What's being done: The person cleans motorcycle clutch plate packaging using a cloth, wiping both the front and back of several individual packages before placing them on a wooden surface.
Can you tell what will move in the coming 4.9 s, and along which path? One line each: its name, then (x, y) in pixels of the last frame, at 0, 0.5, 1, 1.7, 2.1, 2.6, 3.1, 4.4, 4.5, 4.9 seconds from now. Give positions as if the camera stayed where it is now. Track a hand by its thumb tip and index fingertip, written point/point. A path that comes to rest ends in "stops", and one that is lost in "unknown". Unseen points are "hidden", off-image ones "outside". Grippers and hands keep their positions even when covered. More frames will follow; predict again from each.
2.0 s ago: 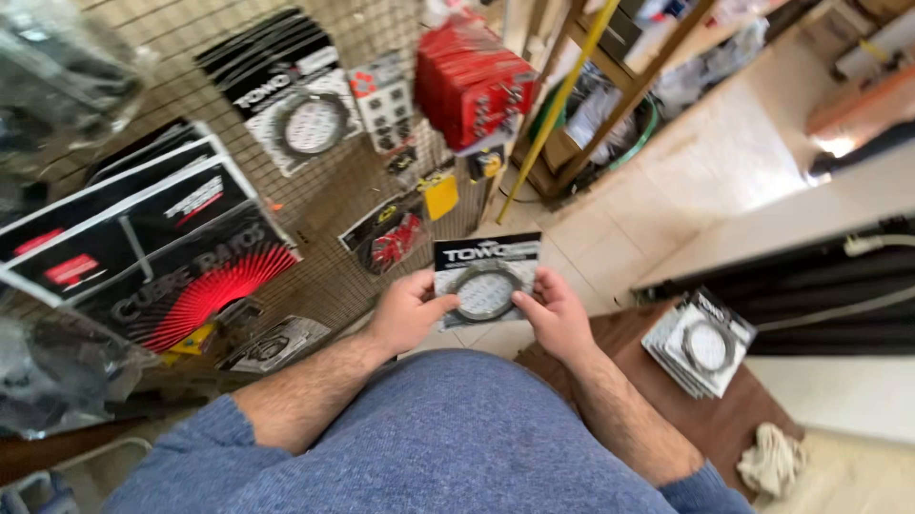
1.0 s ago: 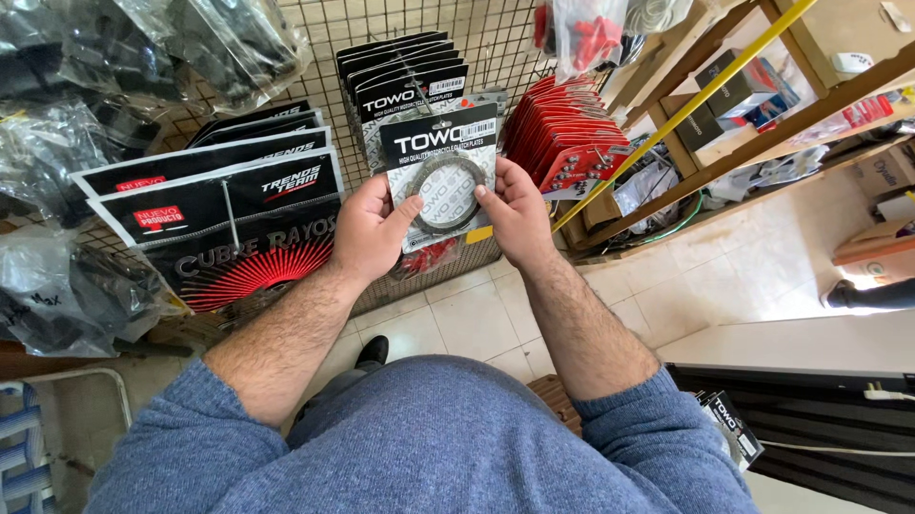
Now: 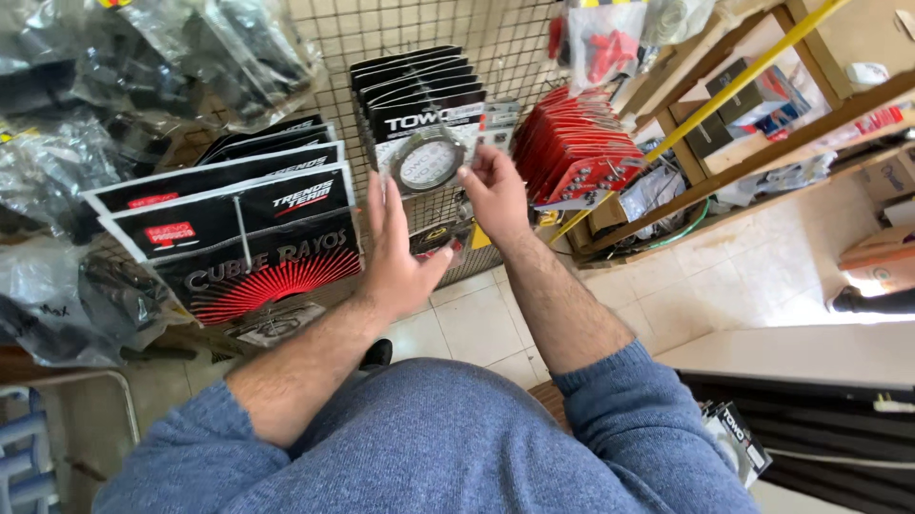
TOWO clutch plate package: (427, 151) (425, 127) stops
TOWO clutch plate package: (733, 443) (733, 443) (733, 443) (731, 459) (724, 471) outside outside (451, 185) (446, 182) (436, 168)
left hand: (445, 253)/(393, 177) (479, 348)/(487, 332) (608, 461)/(612, 450) (735, 476)/(709, 437) (711, 486)/(704, 454) outside/(641, 507) outside/(655, 506) (426, 213)/(416, 197) (420, 209)/(412, 193) (410, 191)/(403, 180)
right hand: (460, 176)/(472, 155) (544, 416)/(544, 408) (657, 512)/(655, 510) (730, 483)/(734, 495) (716, 493)/(718, 498) outside outside (491, 188)/(493, 164) (484, 183)/(485, 160) (468, 169)/(469, 149)

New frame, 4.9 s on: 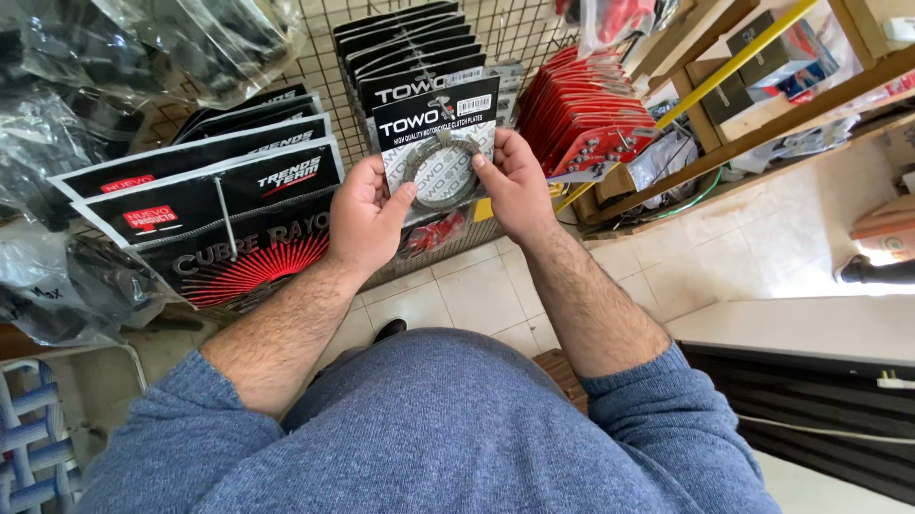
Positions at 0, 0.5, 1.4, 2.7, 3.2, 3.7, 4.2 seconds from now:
TOWO clutch plate package: (440, 154) (427, 133) hidden (430, 112) stops
TOWO clutch plate package: hidden hidden (657, 507) (648, 448) (537, 322) (479, 193) (462, 165)
left hand: (412, 182)/(405, 170) (405, 173)/(374, 159) (589, 407)/(580, 396) (629, 439)/(637, 427) (506, 333)/(506, 319) (449, 225)/(439, 210) (435, 186)/(422, 188)
right hand: (474, 156)/(475, 134) (461, 140)/(470, 129) (625, 496)/(632, 491) (649, 475)/(659, 452) (553, 337)/(560, 325) (520, 196)/(519, 180) (500, 163)/(495, 150)

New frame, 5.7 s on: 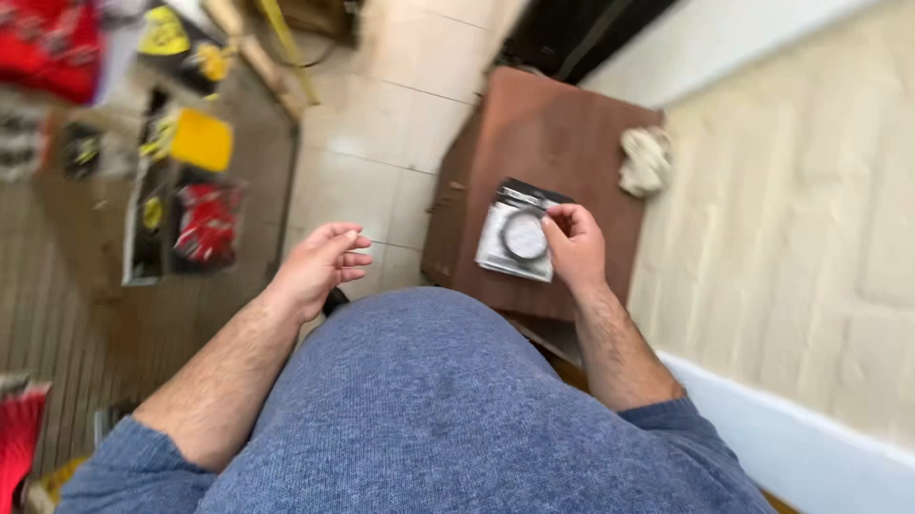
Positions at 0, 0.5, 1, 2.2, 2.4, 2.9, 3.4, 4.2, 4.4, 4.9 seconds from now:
TOWO clutch plate package: (522, 230) (532, 227) (553, 211) outside outside outside outside outside stops
left hand: (356, 236)/(359, 231) (506, 241)/(491, 220) (519, 231)/(513, 216) outside outside outside outside (358, 223)/(361, 219) (460, 228)/(451, 218) (517, 240)/(494, 215)
right hand: (545, 221)/(550, 210) (545, 256)/(559, 247) (563, 245)/(578, 228) outside outside outside outside (537, 221)/(541, 211) (566, 247)/(579, 234) (541, 249)/(552, 241)

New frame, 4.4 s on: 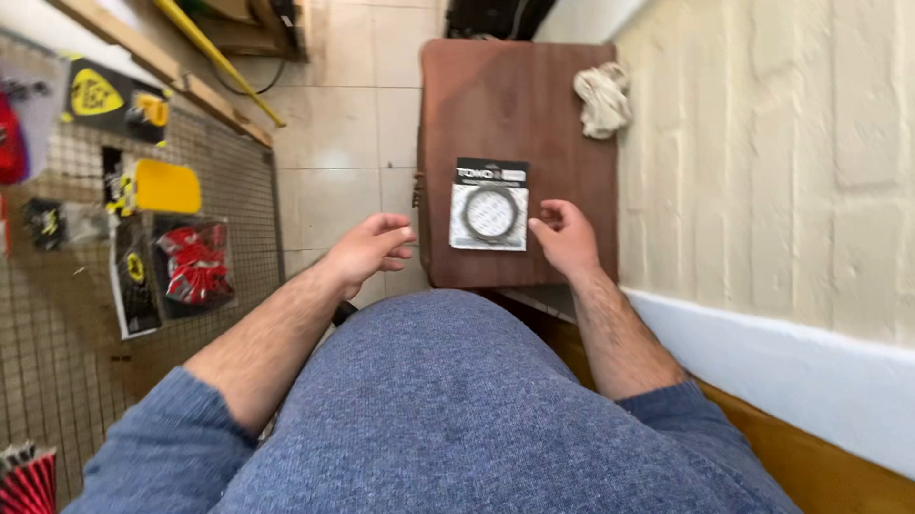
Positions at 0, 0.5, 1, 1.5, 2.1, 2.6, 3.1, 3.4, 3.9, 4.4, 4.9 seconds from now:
TOWO clutch plate package: (489, 206) (493, 204) (521, 207) (338, 241) outside outside outside outside stops
TOWO clutch plate package: hidden hidden (478, 196) (478, 196) (478, 196) (478, 196) (478, 196) (478, 196) (478, 196) (478, 196) (494, 206)
left hand: (409, 231)/(402, 222) (480, 226)/(455, 206) (491, 232)/(480, 215) (320, 281)/(304, 261) outside outside outside (7, 402)/(20, 406) (282, 261)/(288, 254) (460, 218)/(443, 199) (468, 213)/(449, 195)
right hand: (530, 222)/(542, 205) (509, 229)/(521, 218) (538, 227)/(549, 211) (386, 241)/(386, 225) (23, 349)/outside outside outside outside (452, 183)/(451, 169) (520, 222)/(535, 206) (503, 213)/(510, 203)

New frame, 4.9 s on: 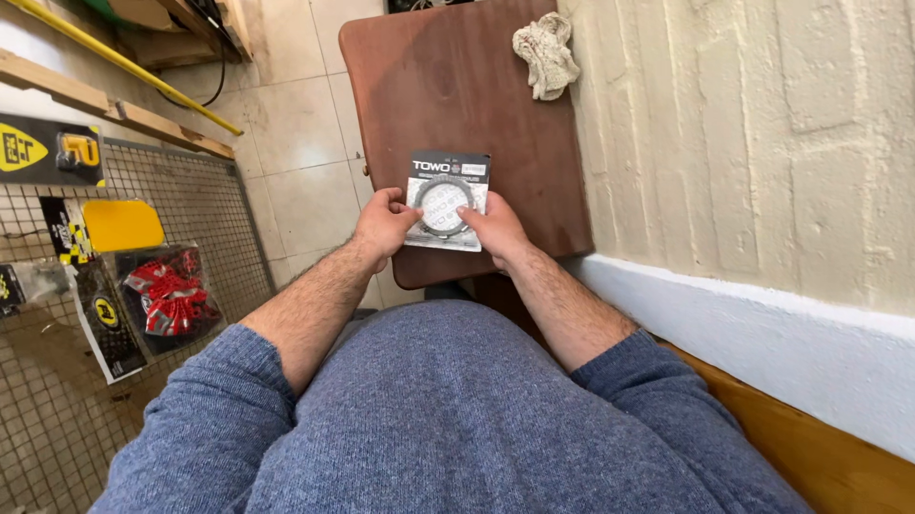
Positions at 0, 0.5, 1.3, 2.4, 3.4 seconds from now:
TOWO clutch plate package: (446, 201) (347, 213) outside outside outside
left hand: (421, 212)/(400, 194) (325, 237)/(324, 226) outside outside (315, 321)/(336, 321)
right hand: (457, 206)/(466, 192) (385, 199)/(372, 179) outside outside (480, 254)/(476, 257)

